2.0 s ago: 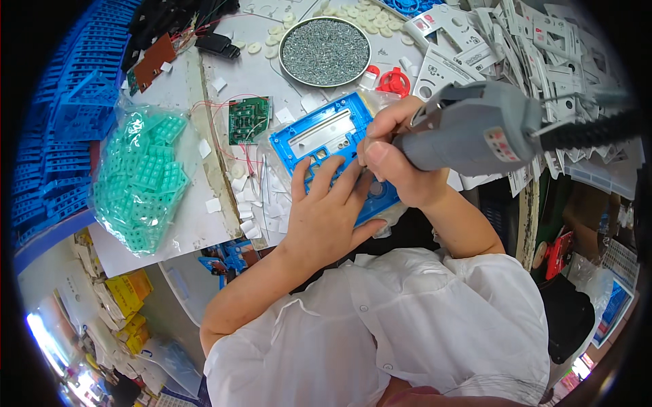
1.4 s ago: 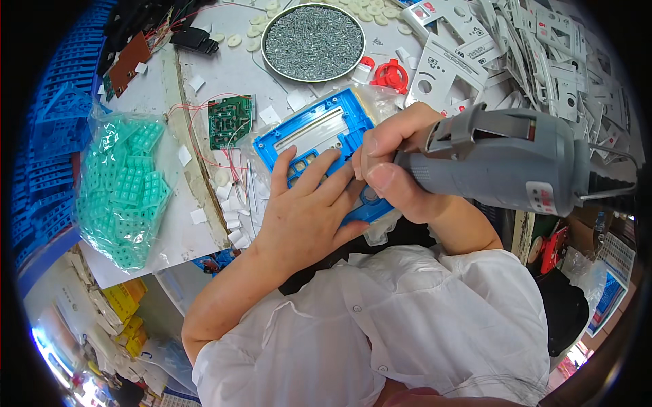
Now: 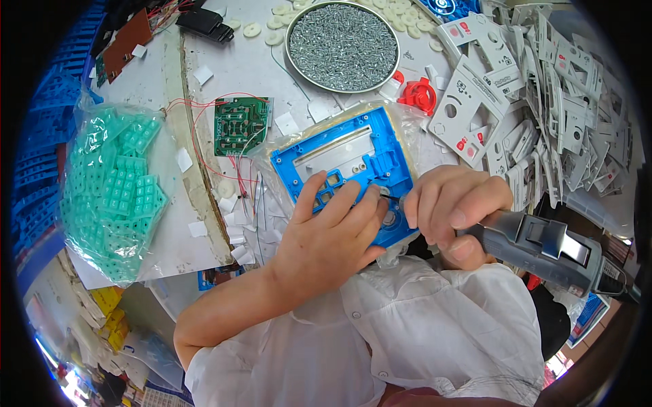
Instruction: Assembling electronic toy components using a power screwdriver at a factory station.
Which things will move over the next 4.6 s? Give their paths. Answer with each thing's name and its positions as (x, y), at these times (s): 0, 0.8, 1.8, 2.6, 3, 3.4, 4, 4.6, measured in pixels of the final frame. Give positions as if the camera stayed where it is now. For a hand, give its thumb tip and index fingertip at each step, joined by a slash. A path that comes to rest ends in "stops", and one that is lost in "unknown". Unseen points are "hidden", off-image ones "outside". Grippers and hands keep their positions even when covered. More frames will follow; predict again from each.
gray power screwdriver: (540, 251) (547, 252) (546, 256) (516, 214) (529, 225) (547, 255) (620, 189) (629, 139)
left hand: (379, 252)/(380, 208) (368, 246)/(377, 206) (369, 242)/(377, 207) (365, 235)/(370, 203) (367, 236)/(374, 205) (367, 237)/(376, 204) (339, 260)/(348, 248) (208, 121)/(206, 117)
right hand: (449, 258)/(459, 219) (442, 241)/(444, 193) (422, 226)/(429, 184) (392, 195)/(411, 182) (402, 212)/(412, 178) (410, 223)/(422, 190) (554, 158)/(570, 96) (405, 213)/(406, 208)

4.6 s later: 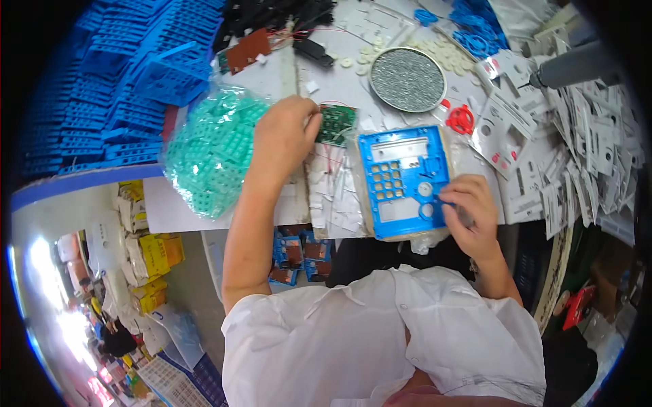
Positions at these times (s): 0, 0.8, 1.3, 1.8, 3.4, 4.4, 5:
green rubber keypad: hidden (329, 188) (389, 220) (387, 243) (390, 172) (395, 184) (395, 184)
green and brown circuit board with wires: (335, 124) (335, 124) (335, 124) (335, 124) (335, 124) (295, 105) (353, 192)
left hand: (313, 117)/(311, 115) (316, 181)/(325, 164) (374, 219)/(368, 218) (386, 251)/(380, 232) (343, 195)/(348, 183) (276, 110)/(273, 102) (336, 218)/(337, 214)
right hand: (446, 205)/(446, 197) (406, 213)/(402, 196) (399, 232)/(397, 226) (407, 239)/(399, 204) (396, 235)/(381, 188) (415, 245)/(413, 180) (372, 191)/(351, 184)

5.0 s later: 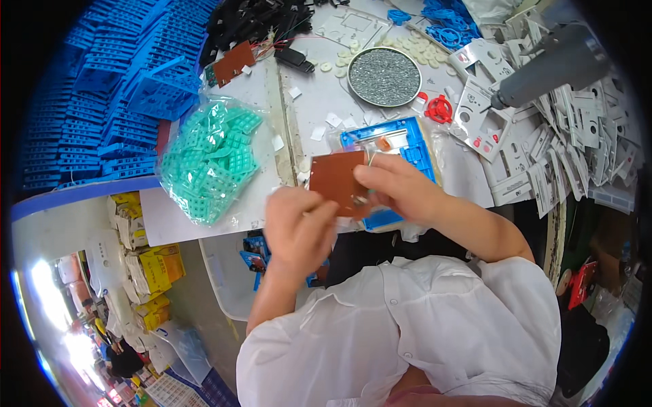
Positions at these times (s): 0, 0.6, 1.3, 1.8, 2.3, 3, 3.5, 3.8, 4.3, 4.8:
green and brown circuit board with wires: (338, 183) (319, 183) (285, 172) (278, 188) (304, 201) (284, 195) (290, 196) (297, 196) (385, 252) (411, 255)
left hand: (325, 211)/(325, 204) (303, 194)/(304, 167) (264, 183)/(262, 158) (257, 193)/(268, 175) (277, 201)/(287, 168) (256, 206)/(265, 169) (269, 213)/(261, 175) (276, 209)/(274, 174) (362, 252)/(368, 247) (394, 258)/(389, 251)
right hand: (356, 180)/(337, 177) (374, 150)/(363, 159) (332, 218)/(331, 210) (326, 236)/(310, 171) (332, 181)/(328, 185) (325, 204)/(317, 204) (342, 223)/(330, 194) (351, 226)/(350, 225) (502, 266)/(499, 230) (432, 259)/(421, 244)

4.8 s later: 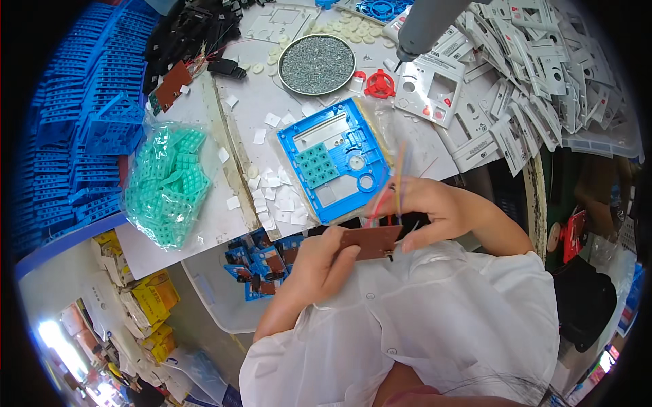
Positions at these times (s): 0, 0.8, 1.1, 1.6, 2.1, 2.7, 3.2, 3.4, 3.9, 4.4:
gray power screwdriver: (430, 20) (430, 20) (430, 20) (430, 20) (430, 20) (430, 20) (430, 20) (430, 20) outside (421, 11)
green and brown circuit board with wires: (369, 242) (333, 159) (329, 159) (326, 165) (322, 162) stops
left hand: (356, 248)/(349, 241) (338, 242)/(324, 198) (340, 246)/(324, 198) (335, 250)/(322, 204) (340, 220)/(325, 184) (342, 223)/(324, 179) (342, 227)/(328, 180) (339, 224)/(326, 175) (312, 63)/(308, 61) (313, 50)/(304, 53)
right hand: (393, 243)/(379, 229) (326, 145)/(330, 139) (323, 150)/(331, 144) (320, 159)/(324, 143) (335, 146)/(323, 118) (355, 203)/(328, 162) (349, 204)/(323, 166) (349, 201)/(324, 163) (419, 3)/outside (346, 48)/(355, 16)

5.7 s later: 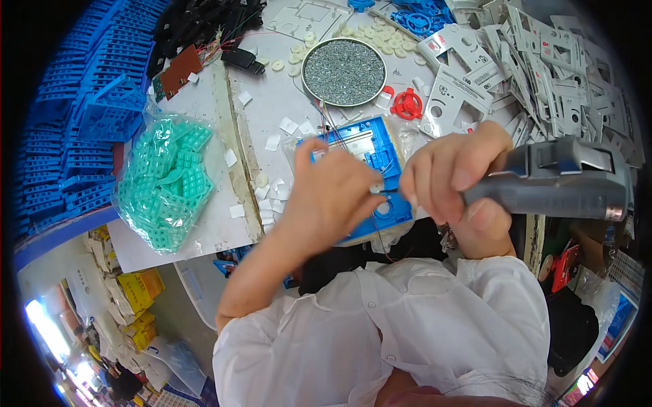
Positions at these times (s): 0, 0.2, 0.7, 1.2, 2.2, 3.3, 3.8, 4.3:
gray power screwdriver: (545, 183) (547, 149) (520, 156) (458, 181) (500, 206) (459, 183) (498, 188) (461, 128)
left hand: (368, 184)/(368, 173) (323, 77)/(318, 70) (329, 52)/(316, 58) (313, 51)/(303, 55) (341, 213)/(340, 209) (347, 207)/(337, 204) (352, 204)/(352, 198) (306, 101)/(303, 95)
right hand: (482, 221)/(462, 165) (486, 183)/(466, 134) (420, 194)/(418, 154) (346, 228)/(347, 195) (387, 258)/(373, 214) (349, 205)/(363, 189) (409, 239)/(390, 193) (358, 167)/(364, 149)

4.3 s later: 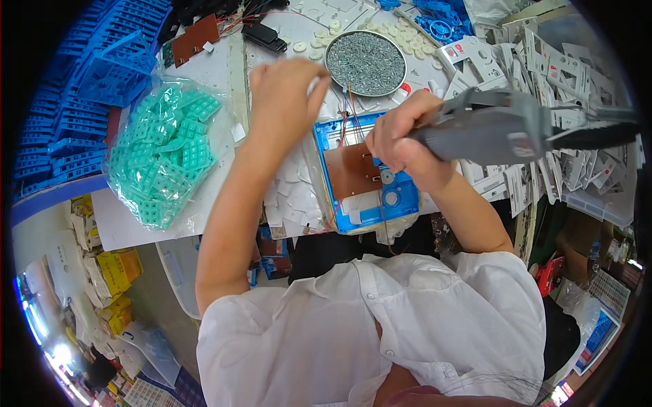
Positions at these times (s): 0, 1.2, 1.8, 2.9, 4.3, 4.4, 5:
gray power screwdriver: (484, 130) (527, 183) (472, 139) (485, 170) (443, 141) (440, 138) (444, 145)
left hand: (330, 85)/(328, 79) (347, 189)/(349, 186) (342, 204)/(335, 188) (327, 200)/(326, 182) (368, 191)/(348, 134) (383, 191)/(363, 122) (459, 167)/(462, 99)
right hand: (391, 150)/(395, 135) (453, 237)/(425, 176) (368, 171)/(366, 142) (400, 189)/(398, 164) (363, 173)/(369, 156) (361, 169)/(366, 153) (357, 164)/(358, 148)

